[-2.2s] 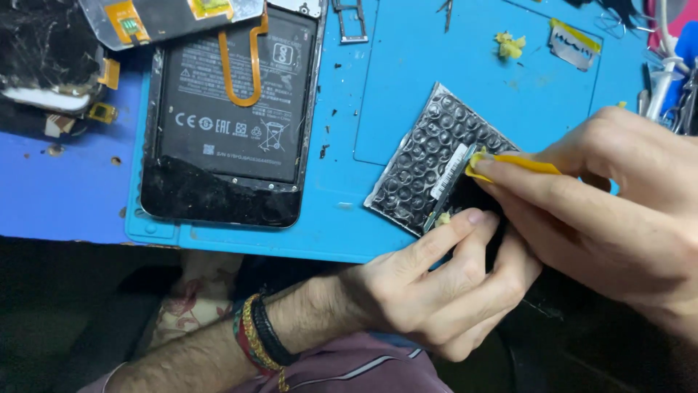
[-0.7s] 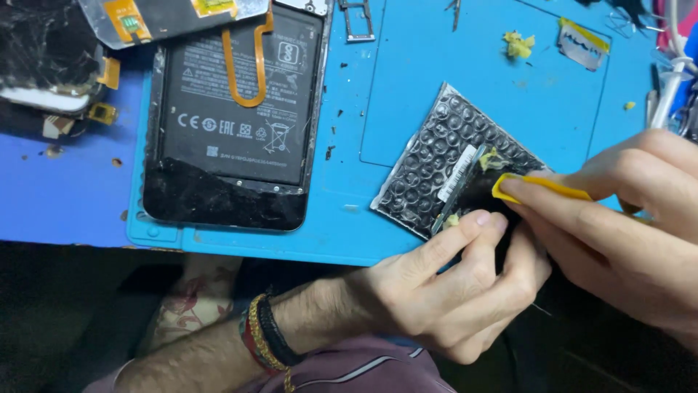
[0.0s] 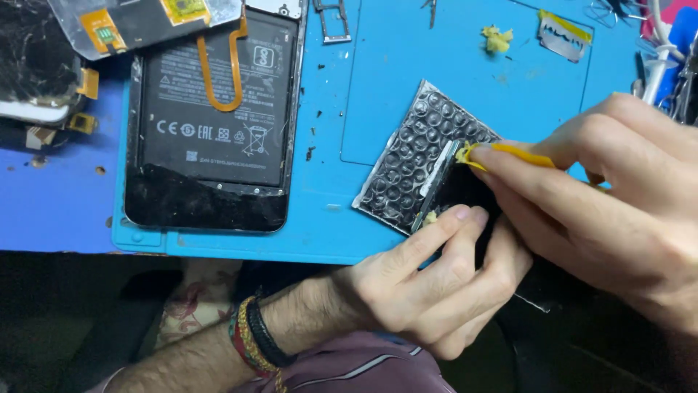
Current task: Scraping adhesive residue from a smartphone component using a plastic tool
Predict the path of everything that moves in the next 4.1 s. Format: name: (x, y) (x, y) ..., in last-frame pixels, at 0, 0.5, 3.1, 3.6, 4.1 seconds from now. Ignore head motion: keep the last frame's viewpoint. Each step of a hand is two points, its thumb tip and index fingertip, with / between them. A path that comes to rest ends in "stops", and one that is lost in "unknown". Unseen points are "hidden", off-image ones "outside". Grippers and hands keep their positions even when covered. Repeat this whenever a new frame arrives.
yellow plastic sheet: (515, 155) (519, 151) (543, 136) (559, 147) (551, 160)
black phone screen panel: (471, 199) (475, 199) hidden (513, 208) (513, 202)
right hand: (489, 168)/(483, 150) (493, 167)/(489, 149) (536, 170)/(515, 130) (556, 175)/(546, 140) (532, 181)/(517, 145)

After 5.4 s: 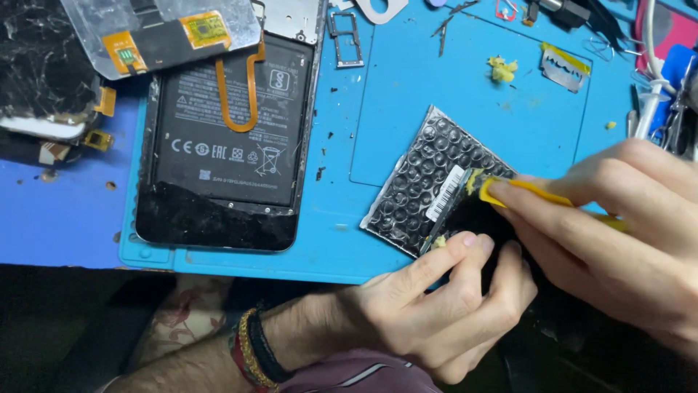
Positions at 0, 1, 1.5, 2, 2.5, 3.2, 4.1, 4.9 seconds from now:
yellow plastic sheet: (529, 191) (512, 180) (510, 179) (520, 177) (520, 182) (525, 200) (496, 187) (512, 182)
black phone screen panel: (485, 224) (479, 223) (477, 223) (477, 221) (479, 222) (479, 227) (471, 228) (478, 223)
left hand: (508, 312)/(530, 251) (503, 320)/(528, 258) (503, 318)/(527, 260) (502, 319)/(528, 261) (500, 316)/(526, 259) (500, 320)/(524, 261) (497, 321)/(519, 265) (506, 318)/(529, 259)
right hand: (500, 193)/(495, 182) (490, 188)/(480, 168) (482, 179)/(482, 171) (484, 175)/(486, 171) (492, 196)/(487, 173) (502, 217)/(483, 189) (484, 216)/(461, 174) (492, 195)/(477, 167)

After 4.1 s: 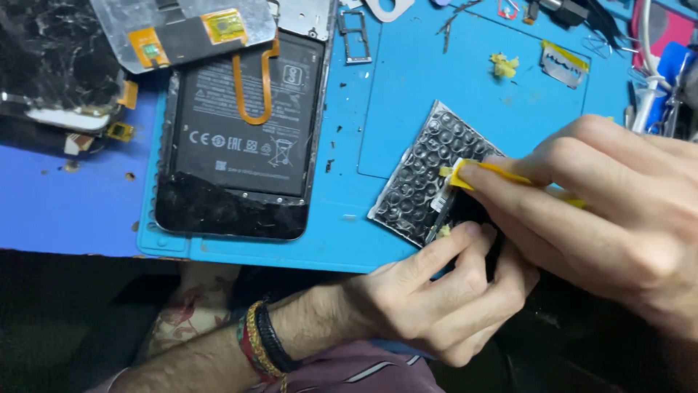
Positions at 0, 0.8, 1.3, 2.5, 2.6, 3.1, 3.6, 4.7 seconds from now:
yellow plastic sheet: (502, 174) (517, 168) (513, 165) (536, 180) (523, 154) (532, 166) (544, 179) (534, 169)
black phone screen panel: (478, 214) (485, 209) (480, 208) (492, 209) (497, 207) (495, 206) (504, 211) (498, 205)
left hand: (505, 301)/(524, 250) (513, 298)/(535, 243) (509, 300)/(528, 248) (520, 299)/(535, 241) (523, 299)/(549, 240) (520, 299)/(547, 238) (522, 292)/(544, 232) (522, 294)/(540, 236)
right hand: (490, 202)/(467, 162) (498, 182)/(483, 155) (492, 176)/(481, 151) (529, 212)/(505, 166) (496, 158)/(492, 143) (507, 175)/(495, 155) (527, 199)/(509, 169) (517, 192)/(497, 154)

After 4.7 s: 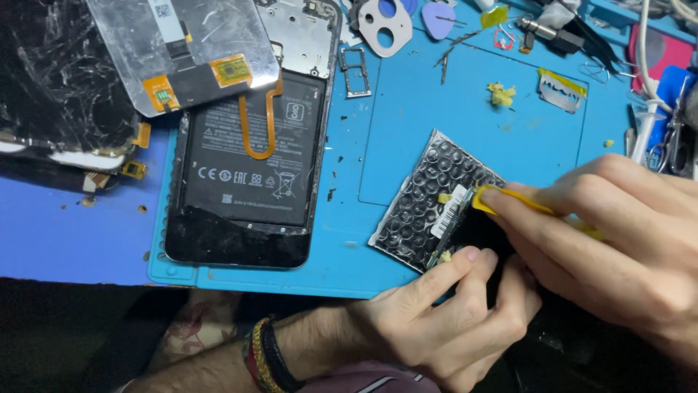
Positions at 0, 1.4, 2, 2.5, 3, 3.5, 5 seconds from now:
yellow plastic sheet: (523, 202) (515, 199) (521, 207) (530, 207) (526, 199) (550, 202) (516, 193)
black phone screen panel: (489, 237) (487, 237) (489, 239) (495, 242) (504, 247) (504, 247) (498, 241)
right hand: (508, 223)/(488, 187) (513, 228)/(485, 182) (518, 238)/(488, 191) (530, 236)/(494, 196) (519, 216)/(492, 185) (528, 208)/(509, 190) (501, 202)/(479, 178)

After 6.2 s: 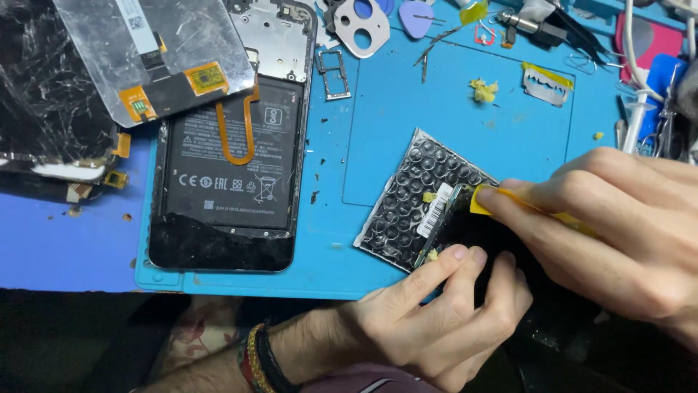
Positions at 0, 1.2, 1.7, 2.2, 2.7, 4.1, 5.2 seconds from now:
yellow plastic sheet: (518, 202) (503, 203) (483, 208) (500, 223) (566, 213) (553, 114) (578, 154)
black phone screen panel: (496, 241) (487, 239) (471, 243) (477, 257) (496, 251) (545, 302) (513, 271)
left hand: (500, 319)/(522, 259) (499, 318)/(518, 258) (487, 310)/(509, 261) (485, 327)/(506, 271) (497, 324)/(523, 270) outside/(570, 339) (536, 362)/(561, 344)
right hand: (525, 237)/(481, 186) (519, 252)/(477, 197) (509, 258)/(462, 207) (495, 239)/(453, 189) (522, 206)/(501, 188) (534, 171)/(538, 178) (525, 234)/(508, 207)

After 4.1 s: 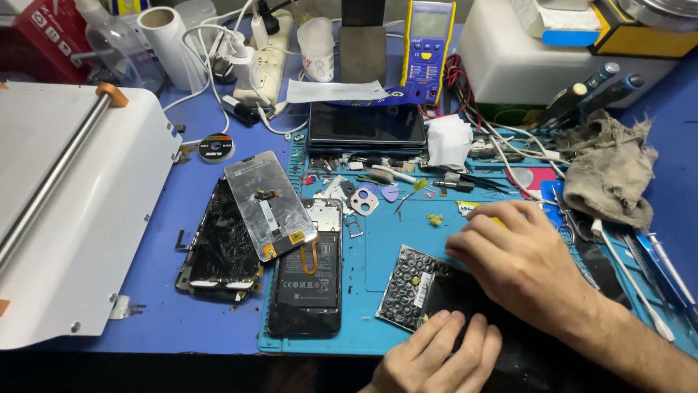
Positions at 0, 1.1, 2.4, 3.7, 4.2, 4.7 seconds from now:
yellow plastic sheet: (493, 221) (521, 242) stops
black phone screen panel: (474, 309) (465, 302) (480, 317) (498, 324) (493, 319) (510, 325)
left hand: (486, 349)/(495, 328) (480, 344)/(487, 329) (429, 309)/(426, 322) (458, 231)/(461, 224) (440, 234)/(451, 236) (449, 235)/(468, 203)
right hand: (451, 246)/(456, 249) (465, 280)/(450, 267) (475, 298)/(463, 289) (501, 310)/(480, 296) (509, 311)/(481, 294) (543, 300)/(534, 285)

